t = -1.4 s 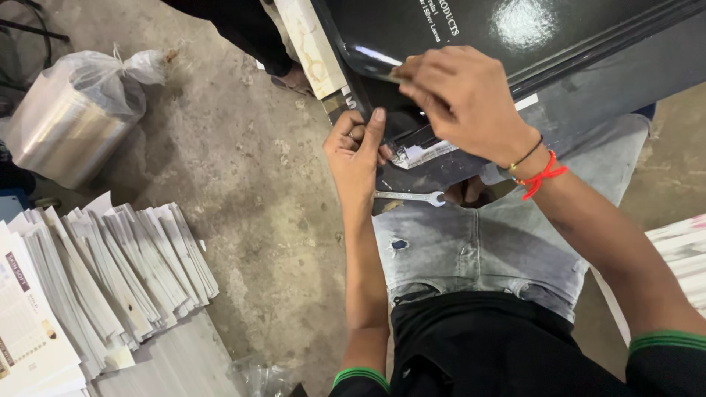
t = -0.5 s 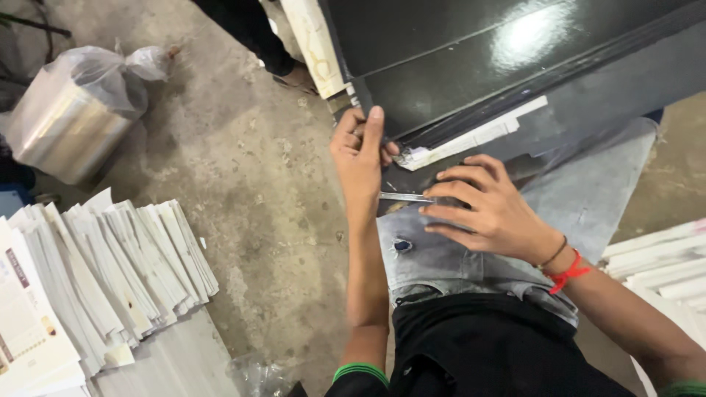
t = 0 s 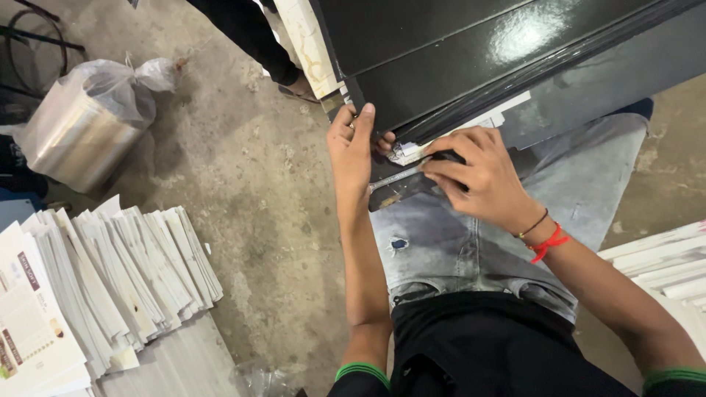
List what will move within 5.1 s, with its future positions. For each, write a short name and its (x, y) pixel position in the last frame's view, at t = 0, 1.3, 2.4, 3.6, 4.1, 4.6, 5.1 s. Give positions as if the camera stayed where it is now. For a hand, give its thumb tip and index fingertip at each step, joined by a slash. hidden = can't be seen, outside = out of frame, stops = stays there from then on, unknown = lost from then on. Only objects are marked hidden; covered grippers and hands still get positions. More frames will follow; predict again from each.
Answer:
glossy black printed sheet: (485, 57) (467, 4) (386, 15) hidden hidden hidden hidden
glossy black printed sheet: hidden hidden (508, 21) (441, 17) (392, 11) (339, 12) (385, 27)
glossy black printed sheet: hidden hidden hidden hidden (414, 57) (414, 57) (462, 64)
left hand: (369, 105)/(374, 117) (371, 111)/(376, 101) (390, 93)/(396, 105) (387, 95)/(389, 106) (386, 91)/(381, 122) (387, 91)/(383, 120) (388, 94)/(389, 114)
right hand: (433, 179)/(426, 171) (435, 69)/(433, 58) (426, 115)/(414, 76) (421, 85)/(420, 69) (450, 1)/(446, 10) (401, 29)/(395, 23) (433, 102)/(426, 72)

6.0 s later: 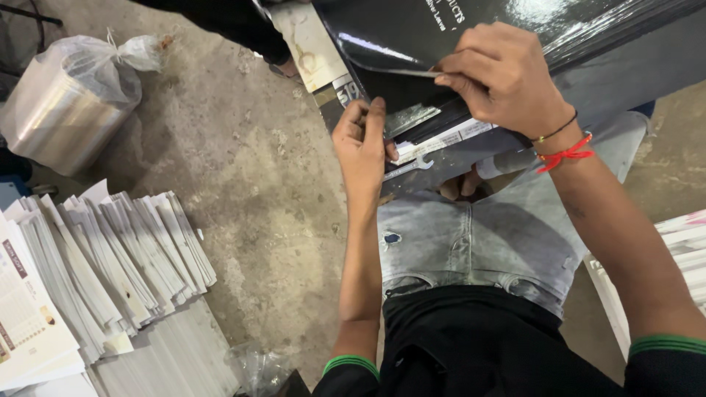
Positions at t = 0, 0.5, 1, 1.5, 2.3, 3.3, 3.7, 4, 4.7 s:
glossy black printed sheet: (485, 17) (424, 26) (405, 30) (387, 33) hidden hidden hidden hidden hidden
glossy black printed sheet: hidden (421, 87) (421, 87) (517, 47) (499, 31) (356, 29) (357, 45) stops
glossy black printed sheet: hidden hidden hidden hidden hidden (417, 77) (417, 77) (520, 35) (524, 34)
right hand: (438, 82)/(452, 74) (484, 52)/(480, 46) unknown

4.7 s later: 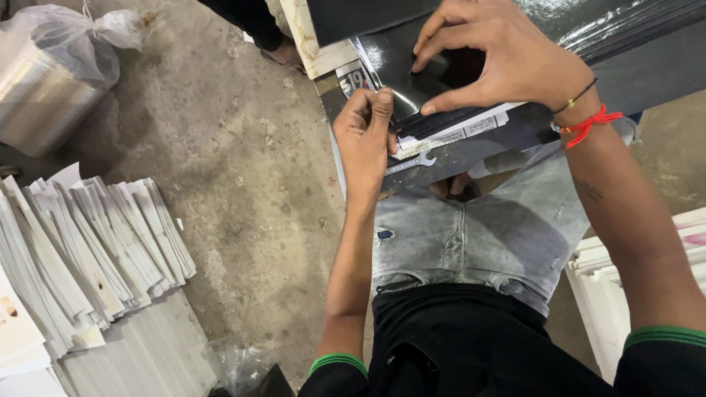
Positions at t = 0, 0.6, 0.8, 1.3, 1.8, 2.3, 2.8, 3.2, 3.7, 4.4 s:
glossy black printed sheet: (541, 22) (505, 20) (503, 14) (501, 2) (403, 25) (403, 25) (403, 25) hidden hidden hidden
glossy black printed sheet: hidden hidden hidden (510, 40) (510, 40) (526, 32) (507, 19) (430, 25) (366, 30) (398, 1)
glossy black printed sheet: hidden hidden hidden hidden hidden hidden hidden (455, 42) (455, 42) (543, 9)
left hand: (385, 94)/(390, 116) (382, 89)/(390, 112) (378, 85)/(387, 115) (387, 94)/(390, 113) (391, 88)/(385, 121) (367, 90)/(386, 117) (375, 92)/(389, 116) (389, 86)/(386, 117) (379, 85)/(387, 110) (367, 100)/(359, 86)
right hand: (429, 117)/(425, 70) (404, 90)/(418, 79) (435, 62)/(437, 58) (368, 19)/(370, 16) (415, 106)/(413, 78) (426, 106)/(431, 87) (425, 101)/(432, 82) outside/(518, 1) (373, 58)/(367, 18) (458, 55)/(472, 58)

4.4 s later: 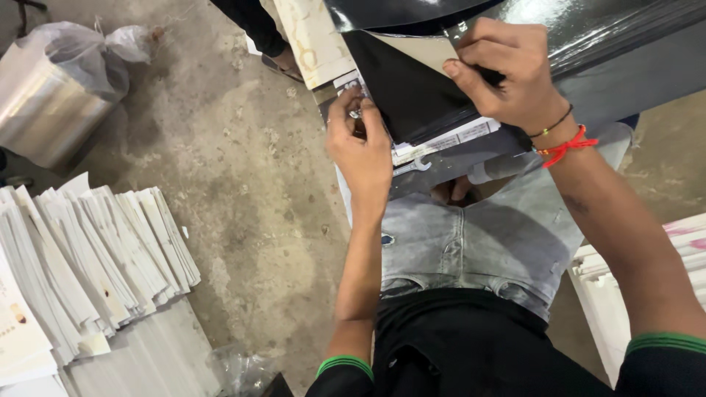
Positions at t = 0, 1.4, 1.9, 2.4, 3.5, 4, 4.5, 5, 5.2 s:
glossy black printed sheet: (535, 20) outside (390, 25) (390, 25) hidden hidden hidden hidden hidden
glossy black printed sheet: hidden (465, 42) (465, 42) (524, 37) outside outside outside stops
glossy black printed sheet: hidden hidden hidden hidden (442, 55) (442, 55) (442, 55) outside (522, 7)
left hand: (367, 105)/(360, 92) (385, 97)/(385, 82) (392, 93)/(387, 88) (396, 84)/(386, 93) (383, 87)/(389, 92) (394, 88)/(389, 90) (391, 84)/(384, 88) (395, 73)/(387, 88) (389, 70)/(382, 91)
right hand: (454, 62)/(468, 65) outside (419, 110)/(407, 70) (424, 128)/(416, 71) (462, 23)/(448, 16) outside (426, 113)/(412, 54) (429, 117)/(417, 66) (430, 106)/(423, 63)

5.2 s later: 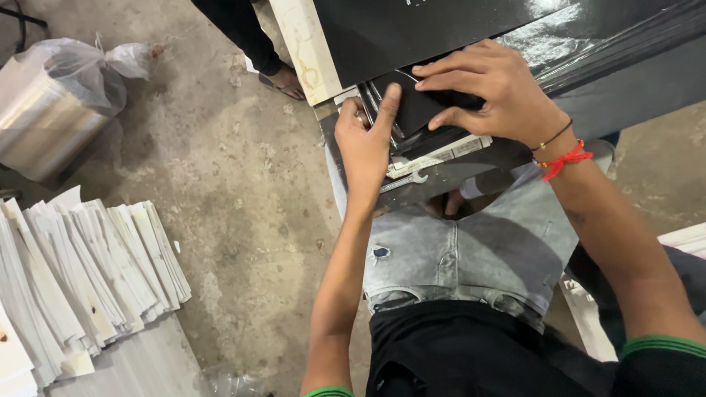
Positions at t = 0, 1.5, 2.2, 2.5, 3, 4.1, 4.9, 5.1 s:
glossy black printed sheet: (529, 50) (486, 9) (403, 47) (403, 47) (403, 47) hidden hidden hidden
glossy black printed sheet: hidden (467, 60) (538, 43) (541, 40) (522, 21) (441, 15) (385, 33) (385, 33)
left hand: (391, 93)/(383, 113) (391, 106)/(387, 101) (406, 103)/(396, 105) (391, 93)/(390, 108) (387, 98)/(386, 115) (401, 109)/(394, 91) (404, 102)/(394, 96) (390, 91)/(389, 99)
right hand: (431, 129)/(425, 88) outside (441, 130)/(426, 76) (444, 94)/(442, 74) (455, 61)/(472, 62) (432, 24)/(418, 21) (431, 141)/(423, 85) (409, 144)/(415, 81)

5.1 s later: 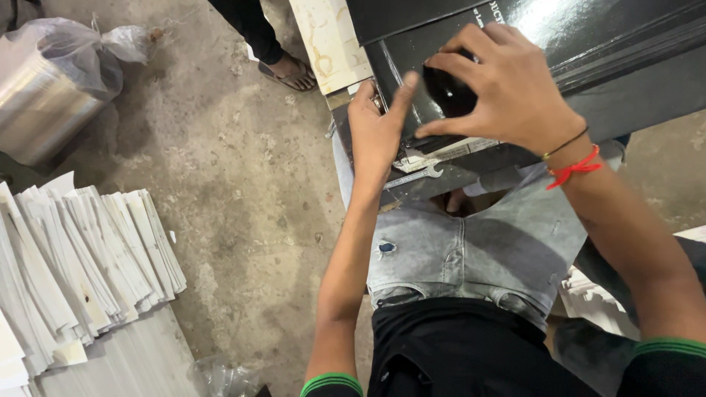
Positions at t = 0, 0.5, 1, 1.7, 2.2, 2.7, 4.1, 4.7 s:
left hand: (407, 77)/(405, 86) (377, 72)/(392, 96) (379, 72)/(390, 98) (402, 99)/(398, 74) (414, 95)/(398, 76) (413, 90)/(400, 73) (390, 94)/(396, 87) (397, 91)/(397, 78)
right hand: (426, 133)/(436, 66) (420, 124)/(439, 70) (420, 121)/(441, 95) (434, 140)/(425, 83) (425, 131)/(423, 79) (422, 131)/(428, 73) (419, 116)/(425, 71) (424, 109)/(422, 61)

